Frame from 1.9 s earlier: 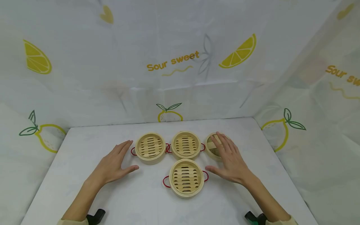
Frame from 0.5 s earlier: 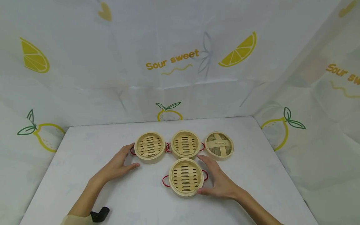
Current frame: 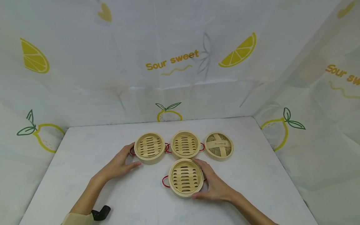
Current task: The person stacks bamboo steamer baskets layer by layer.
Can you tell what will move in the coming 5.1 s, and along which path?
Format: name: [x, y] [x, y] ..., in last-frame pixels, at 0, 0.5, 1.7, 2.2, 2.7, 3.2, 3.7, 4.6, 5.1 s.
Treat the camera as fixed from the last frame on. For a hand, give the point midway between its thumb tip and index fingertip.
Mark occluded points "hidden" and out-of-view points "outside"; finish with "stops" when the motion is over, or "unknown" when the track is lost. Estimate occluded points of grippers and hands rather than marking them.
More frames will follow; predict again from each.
round bamboo steamer basket with red handles: [186, 178] [186, 178] [185, 179] [183, 180] [182, 178] [180, 171] [176, 167] [170, 160] [166, 156]
right hand: [196, 177] [193, 179] [190, 181] [189, 181] [190, 179] [188, 173] [183, 169] [177, 162] [173, 158]

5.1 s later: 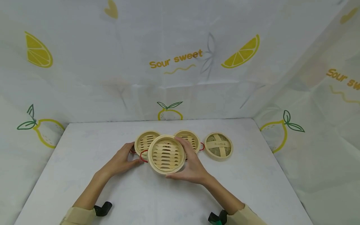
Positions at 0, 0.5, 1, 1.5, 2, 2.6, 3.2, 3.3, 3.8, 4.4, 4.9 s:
round bamboo steamer basket with red handles: [167, 154] [162, 149] [159, 147] [157, 144] [154, 142] [153, 141] [151, 142] [151, 142] [149, 140] stops
right hand: [174, 157] [170, 152] [166, 149] [164, 146] [161, 144] [159, 143] [157, 143] [157, 143] [156, 142] [154, 141] [154, 140]

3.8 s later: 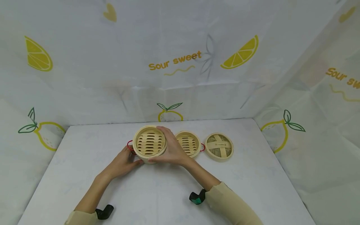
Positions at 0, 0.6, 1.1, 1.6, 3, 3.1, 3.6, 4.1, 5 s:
right hand: [156, 144] [154, 142] [154, 142] [154, 142] [154, 141] [155, 141] [155, 141] [155, 141] [163, 139]

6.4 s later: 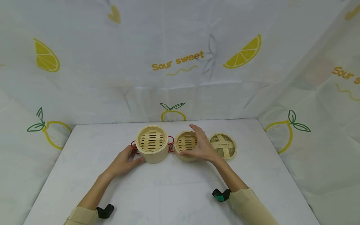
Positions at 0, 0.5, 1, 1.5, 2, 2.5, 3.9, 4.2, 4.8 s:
right hand: [189, 139] [191, 142] [192, 144] [193, 145] [193, 145] [193, 145] [198, 145] stops

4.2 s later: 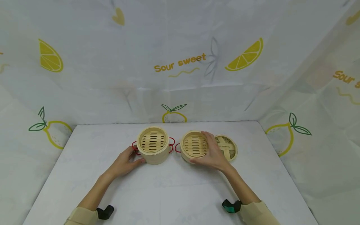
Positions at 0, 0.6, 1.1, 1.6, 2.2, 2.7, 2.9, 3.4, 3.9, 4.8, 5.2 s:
round bamboo steamer basket with red handles: [195, 146] [196, 144] [196, 143] [196, 141] [193, 139] [191, 138] [190, 138] [188, 138] [184, 137] [179, 138] [176, 138]
right hand: [200, 146] [201, 145] [202, 143] [201, 142] [199, 140] [197, 139] [196, 139] [193, 140] [190, 139] [185, 140] [182, 140]

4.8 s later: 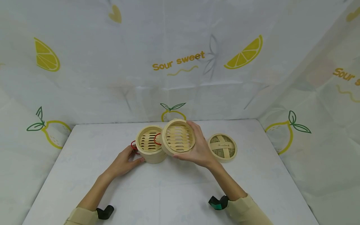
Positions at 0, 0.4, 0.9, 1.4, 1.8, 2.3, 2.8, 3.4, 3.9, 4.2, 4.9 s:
round bamboo steamer basket with red handles: [178, 137] [175, 137] [171, 138] [169, 138] [167, 137] [165, 136] [162, 135] [159, 134] [157, 133] [154, 133] [151, 134]
right hand: [184, 139] [181, 139] [176, 139] [174, 139] [173, 139] [171, 138] [168, 137] [165, 136] [162, 135] [160, 135] [157, 135]

